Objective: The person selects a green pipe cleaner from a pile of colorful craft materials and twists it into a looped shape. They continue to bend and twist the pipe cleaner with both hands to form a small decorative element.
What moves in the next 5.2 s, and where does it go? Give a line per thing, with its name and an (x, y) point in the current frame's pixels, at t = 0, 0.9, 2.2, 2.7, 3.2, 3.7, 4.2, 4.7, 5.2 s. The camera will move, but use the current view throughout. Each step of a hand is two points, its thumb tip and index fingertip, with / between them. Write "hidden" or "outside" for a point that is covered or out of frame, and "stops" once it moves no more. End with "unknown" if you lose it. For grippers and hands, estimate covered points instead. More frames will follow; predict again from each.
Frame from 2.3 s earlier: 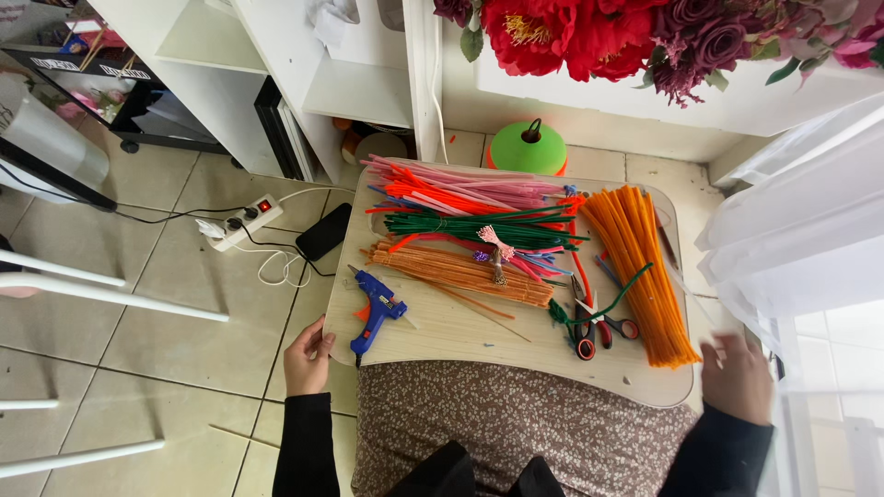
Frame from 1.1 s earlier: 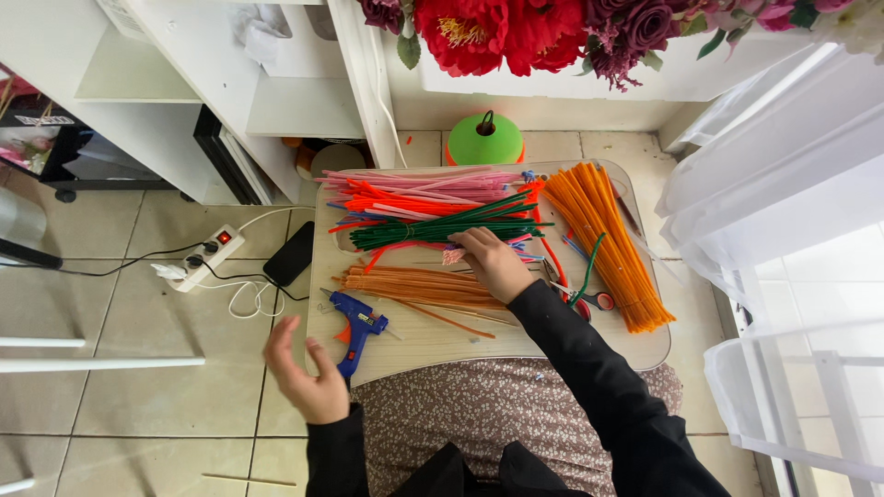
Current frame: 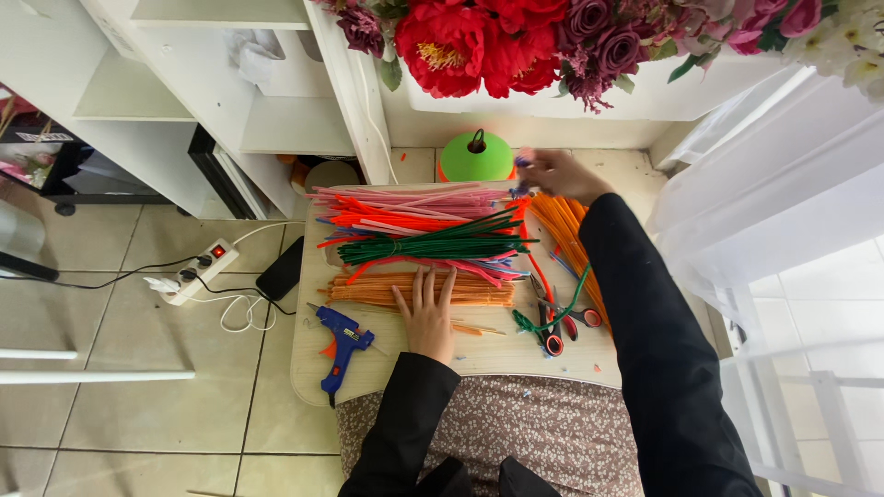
red pipe cleaner flower with blue center: (521, 202) (521, 202) (459, 364) (482, 389) (496, 390) (591, 272) (497, 382) stops
small bunch of pink and purple flower stamens: (525, 164) (461, 216) stops
left hand: (443, 320)/(455, 270) (434, 324)/(446, 302) (464, 368)/(479, 375) (482, 388)/(495, 385) (502, 394)/(515, 378) (470, 382)/(479, 363) (503, 418)/(499, 348) (513, 405)/(504, 351) (517, 397)/(519, 376)
right hand: (519, 171)/(528, 175) (549, 209)/(548, 207) (499, 392)/(503, 363) (491, 406)/(486, 393) (474, 406)/(487, 365) (564, 288)/(582, 255) (477, 391)/(470, 390) (489, 389)/(491, 391) (488, 390)/(484, 381)

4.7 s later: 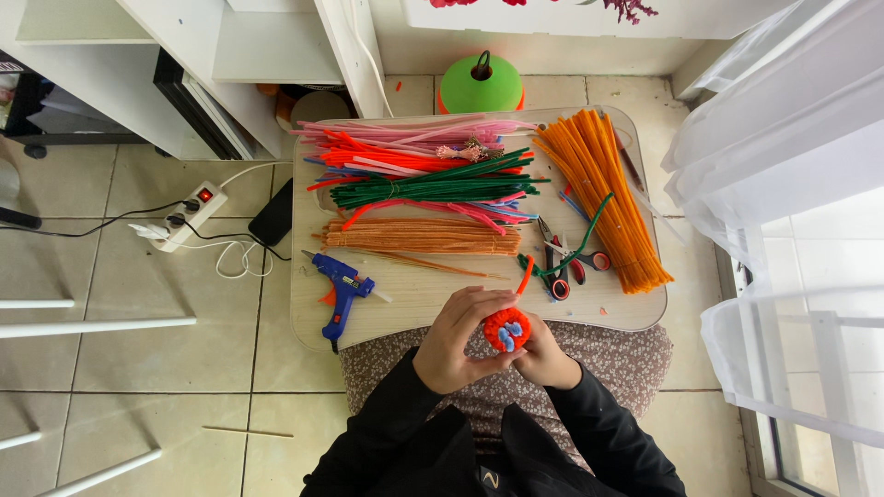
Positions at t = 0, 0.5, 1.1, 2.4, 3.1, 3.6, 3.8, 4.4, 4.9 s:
green pipe cleaner leaf with stem: (528, 264) (528, 264) (528, 264) (528, 264) (518, 272) (511, 327) (499, 327) (535, 275) (547, 271)
red pipe cleaner flower with blue center: (507, 330) (504, 336) (516, 326) (507, 119) (508, 129) stops
left hand: (524, 354)/(516, 300) (527, 345)/(530, 325) (516, 352)/(516, 305) (459, 348)/(470, 327) (458, 322)/(468, 305) (488, 347)/(501, 287) (489, 312)/(502, 292) (507, 297)/(496, 256) (483, 279)/(480, 269)
right hand: (496, 335)/(498, 337) (495, 336)/(490, 327) (501, 335)/(500, 329) (535, 129)/(518, 136) (536, 275)/(536, 274) (535, 324)/(530, 322) (512, 318)/(510, 312) (530, 278)/(523, 286) (537, 276)/(527, 284)

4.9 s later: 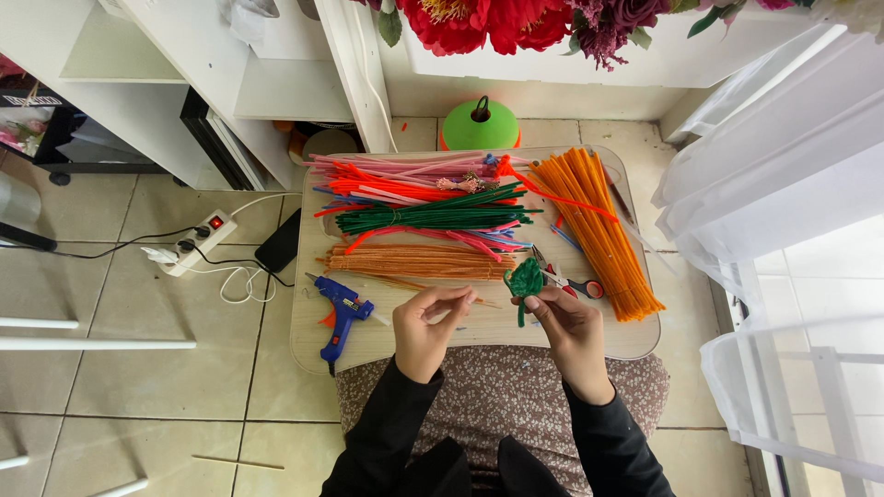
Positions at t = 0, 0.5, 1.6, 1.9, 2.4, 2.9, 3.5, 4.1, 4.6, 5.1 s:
green pipe cleaner leaf with stem: (525, 280) (504, 293) (465, 281) (479, 295) (510, 307) (479, 308) (493, 302) (489, 308) (491, 322) (489, 312)
left hand: (474, 299)/(471, 289) (474, 300)/(477, 276) (460, 293)/(471, 276) (471, 299)/(480, 286) (462, 345)/(470, 311) (484, 320)/(485, 303) (457, 304)/(460, 307) (489, 335)/(498, 294) (505, 345)/(513, 307) (492, 330)/(496, 294)
right hand: (526, 297)/(515, 304) (520, 310)/(508, 311) (486, 420)/(474, 415) (497, 368)/(500, 335) (515, 359)/(506, 350) (492, 367)/(476, 359) (499, 349)/(489, 339) (500, 343)/(500, 339) (504, 325)/(510, 322) (498, 329)/(503, 326)

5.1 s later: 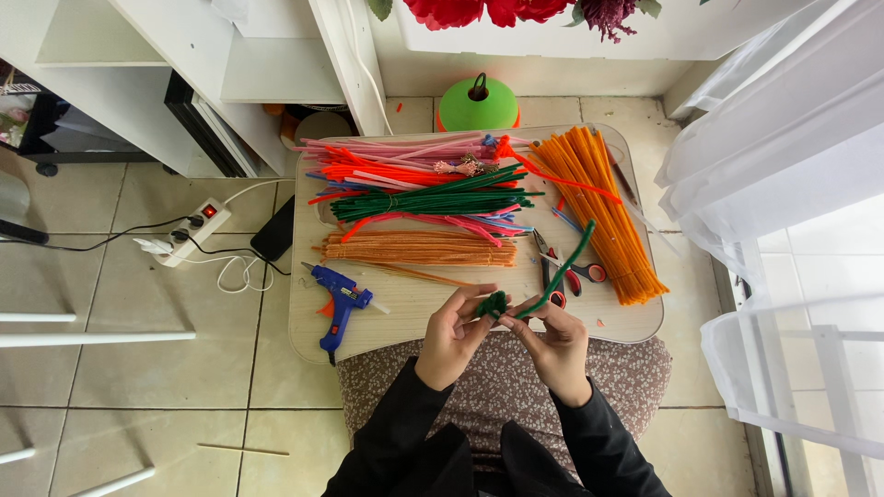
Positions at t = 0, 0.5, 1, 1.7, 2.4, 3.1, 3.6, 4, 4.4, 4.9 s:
green pipe cleaner leaf with stem: (492, 306) (502, 322) (489, 308) (493, 300) (497, 306) (499, 306) (507, 321) (508, 324) (506, 328) (500, 322)
left hand: (494, 318)/(497, 281) (504, 325)/(508, 317) (494, 317)/(489, 298) (494, 300)/(491, 283) (504, 306)/(497, 288) (505, 306)/(498, 282) (510, 317)/(509, 306) (516, 324)/(510, 310) (517, 331)/(508, 309) (505, 326)/(499, 295)
right hand: (500, 318)/(505, 315) (512, 290)/(520, 289) (523, 285)/(529, 293) (521, 299)/(529, 303) (508, 312)/(510, 313) (513, 317)/(512, 317) (502, 301)/(522, 295) (506, 295)/(519, 285) (547, 267)/(549, 253) (551, 301)/(539, 303)

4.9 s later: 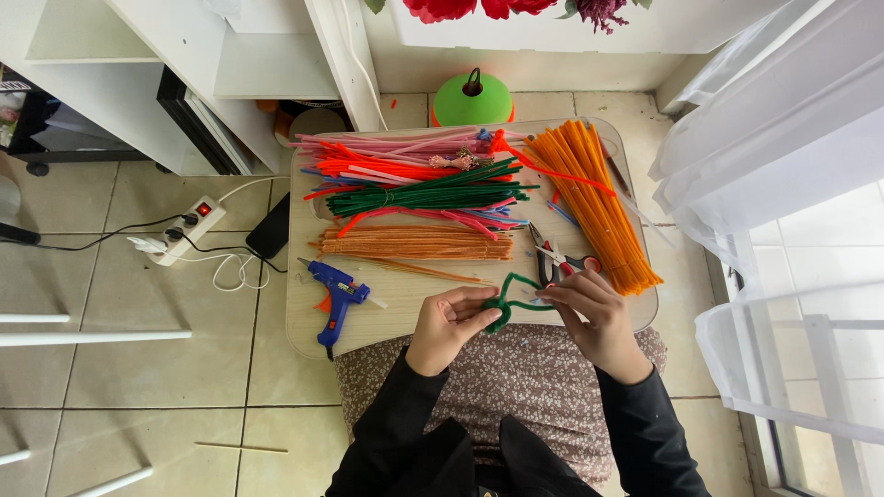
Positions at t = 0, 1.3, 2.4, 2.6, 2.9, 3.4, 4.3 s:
left hand: (502, 318)/(496, 288) (503, 325)/(498, 288) (501, 326)/(492, 280) (503, 327)/(492, 279) (494, 320)/(486, 275) (493, 334)/(491, 288) (503, 324)/(498, 298)
right hand: (547, 292)/(535, 294) (527, 313)/(525, 310) (505, 307)/(495, 310) (540, 286)/(532, 289) (499, 315)/(495, 307) (495, 327)/(497, 325) (525, 280)/(522, 282)

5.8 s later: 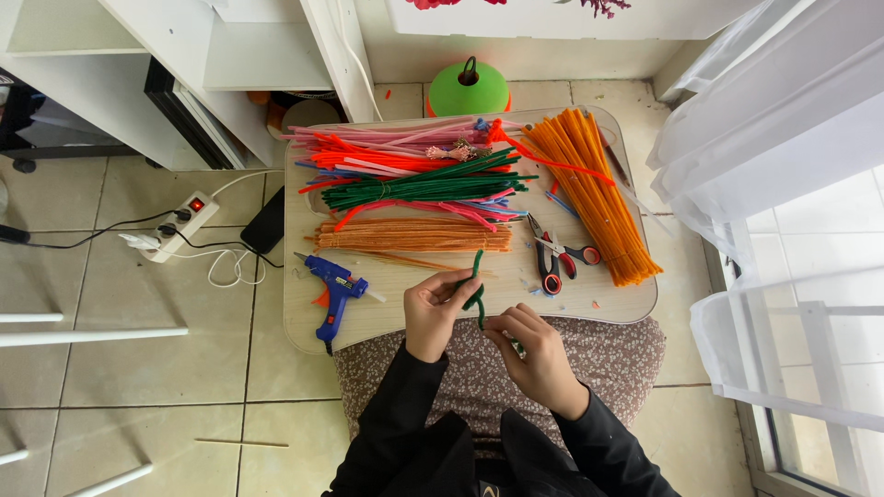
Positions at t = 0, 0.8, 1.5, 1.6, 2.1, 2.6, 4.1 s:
green pipe cleaner leaf with stem: (474, 294) (483, 295) (487, 298) (489, 297) (481, 287) (497, 294) (511, 303)
left hand: (479, 284)/(473, 271) (488, 294)/(481, 278) (484, 291)/(484, 278) (490, 293)/(486, 277) (496, 295)/(487, 283) (506, 304)/(496, 277) (519, 310)/(517, 283)
right hand: (485, 329)/(482, 335) (500, 313)/(496, 309) (501, 312)/(501, 308) (504, 310)/(502, 306) (503, 325)/(506, 317) (547, 289)/(535, 284) (530, 307)/(547, 317)

